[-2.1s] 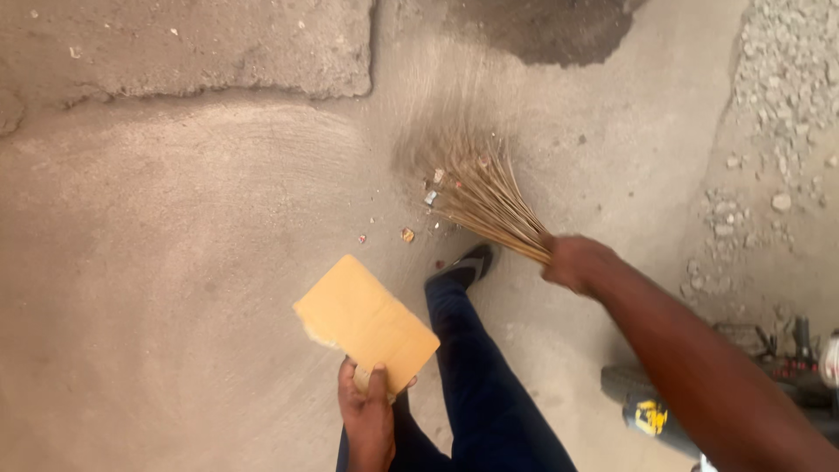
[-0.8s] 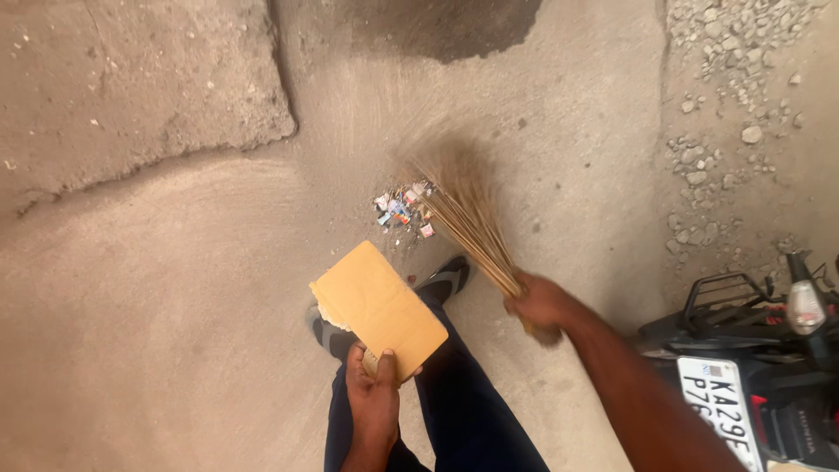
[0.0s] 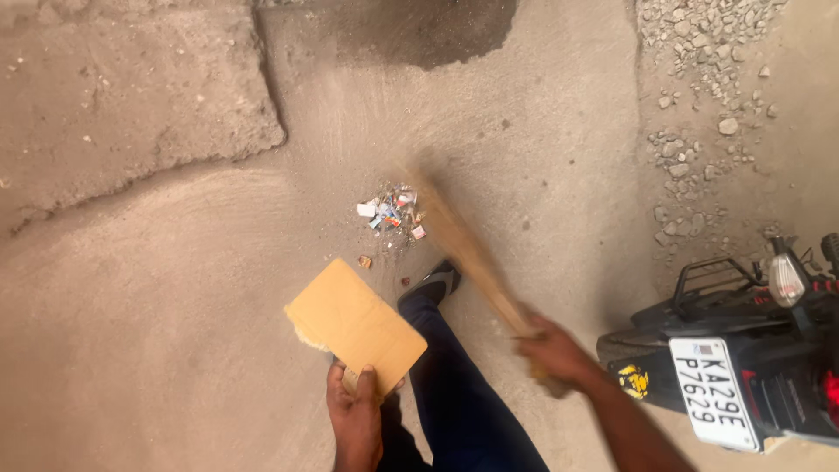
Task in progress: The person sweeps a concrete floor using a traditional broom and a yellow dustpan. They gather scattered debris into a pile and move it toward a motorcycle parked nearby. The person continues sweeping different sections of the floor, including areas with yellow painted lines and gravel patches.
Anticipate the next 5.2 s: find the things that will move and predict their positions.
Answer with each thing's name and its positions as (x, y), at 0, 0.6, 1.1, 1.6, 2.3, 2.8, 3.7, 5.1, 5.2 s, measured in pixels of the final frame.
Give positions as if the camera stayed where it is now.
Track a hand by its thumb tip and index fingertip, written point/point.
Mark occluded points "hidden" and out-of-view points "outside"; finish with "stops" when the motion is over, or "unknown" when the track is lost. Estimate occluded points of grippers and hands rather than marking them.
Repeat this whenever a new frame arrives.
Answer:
straw hand broom: (488, 282) (414, 315) (427, 352) (518, 461) (528, 434) (474, 390) (462, 400) (285, 363) (283, 321)
yellow flat dustpan sheet: (355, 326) (278, 428) (290, 451) (330, 444) (314, 438) (309, 448) (313, 435) (209, 460) (204, 467)
left hand: (369, 367)/(360, 351) (287, 470)/(284, 446) outside outside/(325, 466) outside/(314, 462) outside/(311, 470) outside/(312, 456) outside outside
right hand: (518, 348)/(526, 306) (422, 382)/(437, 346) (412, 398)/(419, 380) outside (492, 470)/(504, 454) (458, 456)/(477, 428) (443, 448)/(463, 421) (317, 396)/(318, 399) (315, 349)/(319, 347)

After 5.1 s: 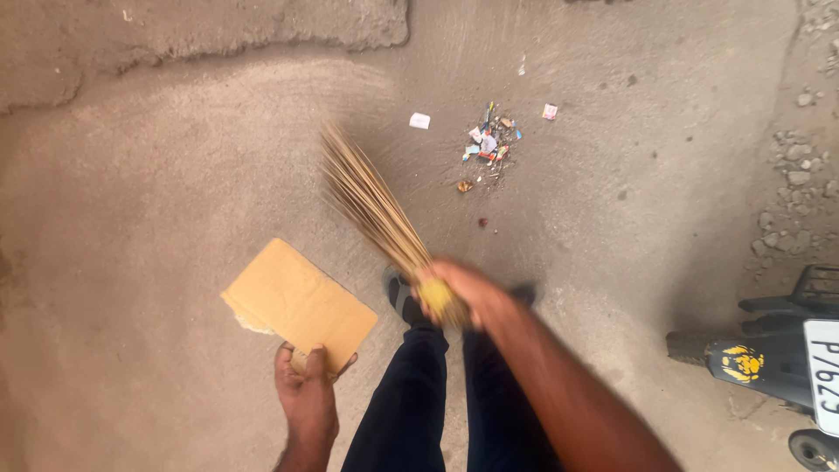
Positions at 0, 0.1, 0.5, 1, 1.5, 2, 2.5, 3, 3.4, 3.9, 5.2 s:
straw hand broom: (393, 229) (396, 189) (522, 185) (603, 192) (629, 136) (697, 136) (770, 75) (606, 154) (737, 67) (597, 42) (553, 129)
yellow flat dustpan sheet: (299, 304) (293, 309) (329, 322) (406, 297) (449, 301) (450, 304) (435, 334) (464, 299) (444, 229) (368, 155) (345, 154)
left hand: (319, 347)/(308, 333) (311, 352)/(301, 336) (353, 360)/(341, 346) (430, 335)/(415, 322) (474, 342)/(457, 331) (474, 341)/(456, 330) (456, 366)/(442, 357) (486, 332)/(469, 320) (464, 263)/(451, 251) (376, 191)/(365, 177) (346, 193)/(342, 182)
right hand: (422, 269)/(415, 278) (424, 226)/(423, 230) (544, 241)/(534, 238) (682, 256)/(651, 256) (650, 189)/(657, 162) (719, 207)/(729, 174) (760, 146)/(786, 129) (647, 208)/(646, 180) (736, 135)/(765, 114) (622, 118)/(644, 76) (593, 208)/(593, 162)

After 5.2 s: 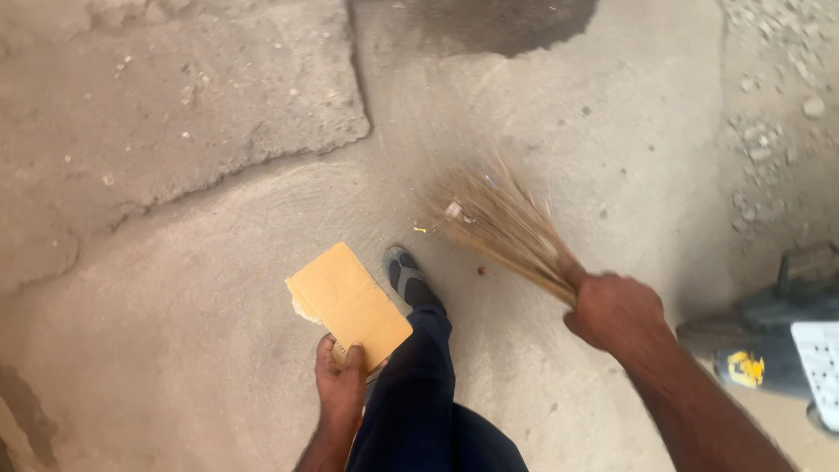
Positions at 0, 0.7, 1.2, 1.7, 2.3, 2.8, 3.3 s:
straw hand broom: (524, 243) (428, 327) (403, 285) (250, 310) (302, 341) (439, 354) (489, 376)
yellow flat dustpan sheet: (347, 304) (289, 404) (190, 411) (94, 398) (192, 378) (222, 403) (279, 410)
pile of paper scraps and debris: (461, 212) (471, 210) (471, 210) (471, 210) (471, 210) (465, 226) (472, 256)
left hand: (359, 344)/(351, 329) (300, 448)/(293, 425) (200, 453)/(192, 432) (109, 445)/(103, 424) (191, 430)/(190, 406) (222, 446)/(221, 426) (280, 457)/(277, 434)
right hand: (577, 316)/(567, 265) (455, 421)/(470, 368) (424, 327)/(420, 330) (274, 336)/(274, 342) (326, 400)/(334, 388) (446, 413)/(447, 397) (518, 455)/(522, 430)

